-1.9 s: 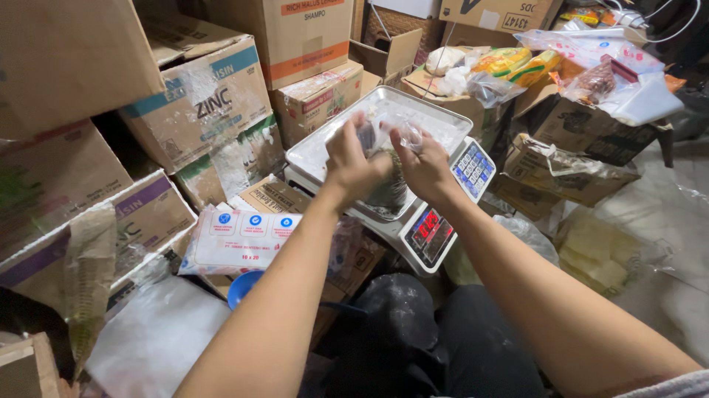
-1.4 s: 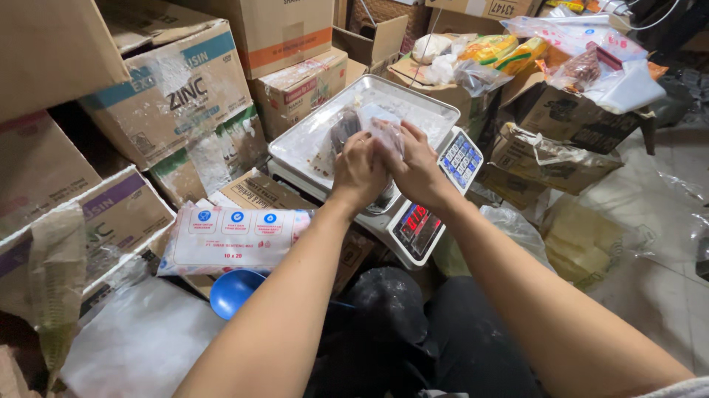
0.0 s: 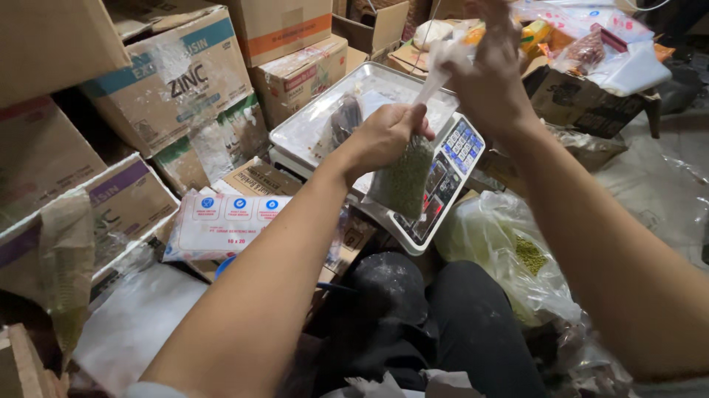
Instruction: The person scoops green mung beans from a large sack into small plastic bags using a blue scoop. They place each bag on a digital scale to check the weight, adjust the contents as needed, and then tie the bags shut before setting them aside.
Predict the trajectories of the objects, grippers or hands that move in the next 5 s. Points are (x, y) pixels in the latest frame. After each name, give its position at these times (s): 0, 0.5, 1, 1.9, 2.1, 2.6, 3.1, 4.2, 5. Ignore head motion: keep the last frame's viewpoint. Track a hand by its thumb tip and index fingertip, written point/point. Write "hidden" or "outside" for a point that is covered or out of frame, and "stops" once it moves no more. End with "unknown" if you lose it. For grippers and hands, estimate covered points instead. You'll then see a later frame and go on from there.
small plastic bag of mung beans: (402, 177) (404, 192) (511, 174) (410, 252) (399, 273) (414, 289) (412, 277) (410, 263) (420, 264)
left hand: (423, 106)/(427, 135) (430, 177)/(424, 172) (473, 123)/(480, 124) (433, 202)/(437, 193) (417, 220)/(417, 213) (410, 240)/(413, 224) (395, 222)/(381, 203) (417, 205)/(407, 207) (409, 229)/(420, 221)
right hand: (452, 46)/(440, 61) (472, 170)/(467, 180) (481, 163)/(468, 148) (446, 193)/(434, 203) (425, 210)/(414, 218) (409, 231)/(412, 224) (405, 235)/(409, 232) (417, 231)/(419, 220) (427, 197)/(431, 218)

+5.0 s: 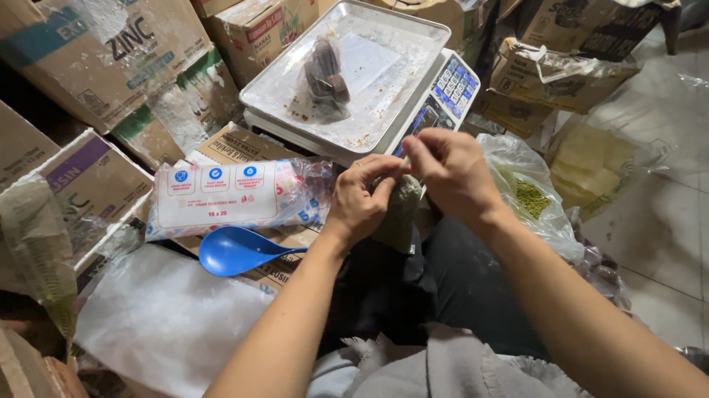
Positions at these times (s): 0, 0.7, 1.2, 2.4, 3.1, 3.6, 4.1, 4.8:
small plastic bag of mung beans: (399, 214) (494, 196) (664, 284) outside outside outside hidden hidden
left hand: (391, 179)/(402, 169) (475, 121)/(482, 132) (631, 207)/(612, 231) outside outside (692, 324)/(684, 307) (502, 240)/(498, 227) (263, 194)/(248, 168)
right hand: (406, 141)/(412, 164) (483, 211)/(476, 182) (647, 277)/(602, 263) outside outside outside (538, 251)/(527, 239) (329, 194)/(309, 183)

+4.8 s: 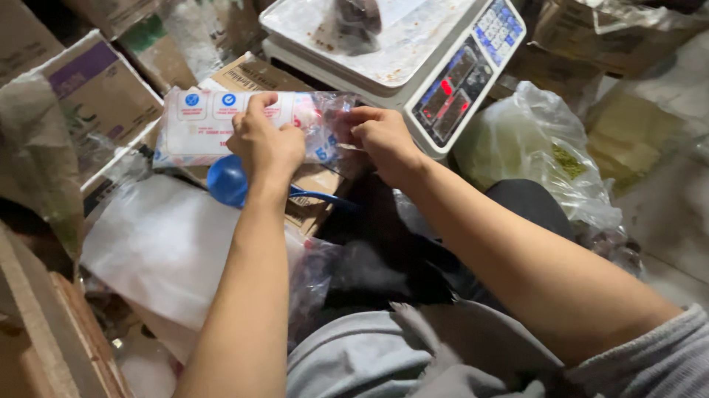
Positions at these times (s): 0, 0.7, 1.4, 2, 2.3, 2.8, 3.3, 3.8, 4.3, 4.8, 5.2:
small plastic bag of mung beans: hidden (330, 150) (463, 99) (493, 142) (533, 153) (526, 149) (548, 134) (535, 132) (543, 96) (550, 103) (551, 106)
left hand: (284, 128)/(270, 98) (294, 134)/(279, 108) (475, 98)/(439, 114) (467, 127)/(485, 133) (533, 146)/(483, 124) (515, 134)/(529, 128) (549, 126)/(548, 106) (543, 119)/(512, 129) (541, 145)/(541, 87) (542, 147)/(540, 73) (546, 147)/(540, 74)
right hand: (353, 134)/(333, 121) (324, 143)/(332, 137) (476, 104)/(498, 106) (546, 136)/(557, 136) (585, 138)/(567, 124) (560, 142)/(554, 133) (538, 149)/(541, 154) (548, 133)/(548, 138) (579, 154)/(608, 124) (548, 155)/(569, 153) (553, 155)/(552, 156)

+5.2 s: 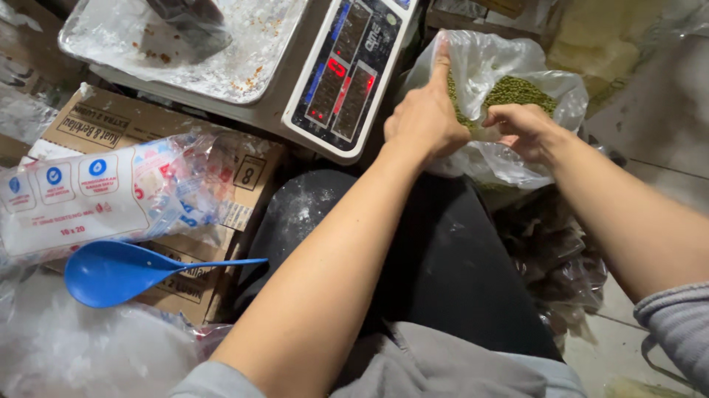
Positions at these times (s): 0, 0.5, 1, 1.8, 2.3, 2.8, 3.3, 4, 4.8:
small plastic bag of mung beans: (459, 83) (467, 49) (463, 77) (497, 117) (509, 128) (510, 129) (506, 137) (514, 143) (502, 142)
clear plastic measuring cup: (487, 119) (502, 106) (551, 86) (669, 44) (684, 23) (686, 28) (672, 36) (657, 47) (609, 73)
left hand: (465, 135)/(436, 44) (458, 90)/outside (455, 64)/(457, 47) (561, 103)/(544, 41) (570, 90)/(561, 28) (567, 89)/(561, 37) (554, 98)/(547, 42) (565, 106)/(552, 35) (544, 100)/(522, 37)
right hand: (489, 120)/(488, 121) (543, 125)/(536, 120) (616, 88)/(599, 91) outside outside outside outside outside (694, 59)/(674, 66)

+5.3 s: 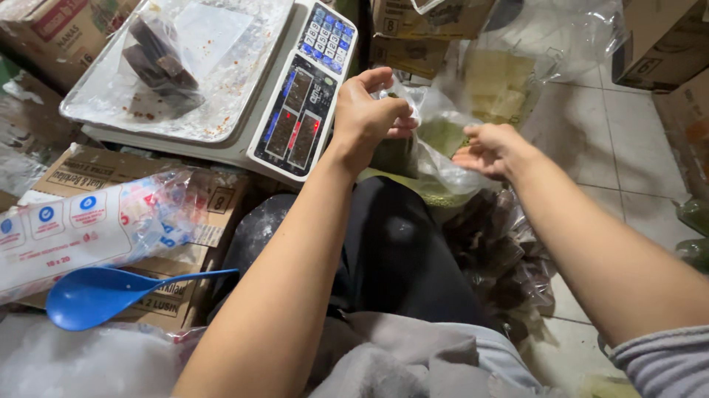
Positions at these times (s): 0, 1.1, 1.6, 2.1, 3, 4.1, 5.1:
small plastic bag of mung beans: (397, 149) (404, 156) (396, 148) (302, 77) (156, 80) (130, 88) (130, 88)
blue plastic scoop: (89, 297) (89, 297) (89, 297) (89, 297) (89, 297) (89, 297) (112, 311)
left hand: (407, 107)/(389, 74) (386, 131)/(363, 100) (347, 119)/(356, 132) outside/(222, 23) outside/(64, 9) (33, 150)/(39, 156) (7, 225)/(13, 226)
right hand: (464, 127)/(465, 143) (422, 120)/(415, 117) (420, 108)/(415, 91) outside outside (178, 168)/(181, 158) (138, 312)/(138, 296)

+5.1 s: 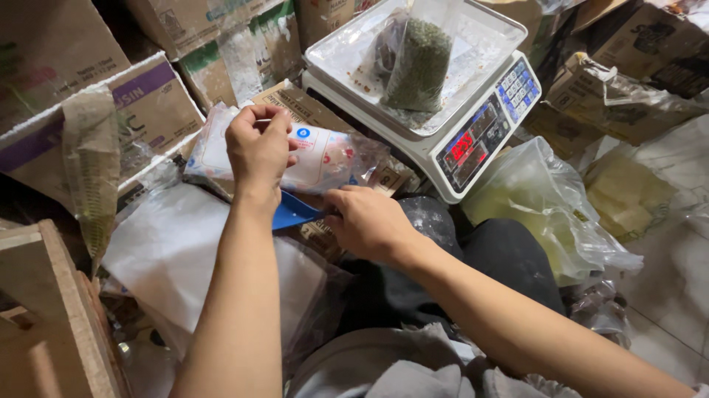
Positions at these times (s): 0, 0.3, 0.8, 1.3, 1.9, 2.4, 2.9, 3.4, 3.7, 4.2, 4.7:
small plastic bag of mung beans: (419, 63) (419, 63) (419, 63) (425, 56) (429, 65) (431, 66) (432, 67) (430, 69) (429, 70) (435, 64) (448, 64)
blue plastic scoop: (287, 210) (290, 192) (393, 52) outside (477, 5) (454, 18) (481, 13) (503, 16) (501, 14) (497, 15) (528, 70)
left hand: (285, 111)/(284, 113) (280, 83)/(276, 86) (297, 33)/(296, 35) (408, 15)/outside (435, 53)/outside (428, 56)/outside (432, 59)/(413, 1) (431, 74)/(408, 9) (430, 72)/(408, 10) (433, 62)/outside (507, 111)/(525, 55)
right hand: (327, 221)/(328, 209) (355, 196)/(352, 186) (495, 77)/(486, 73) outside outside (515, 4)/outside (551, 43)/(550, 40) (572, 52)/(569, 50) (573, 49)/(569, 44) (570, 50)/(567, 47) (595, 115)/(591, 112)

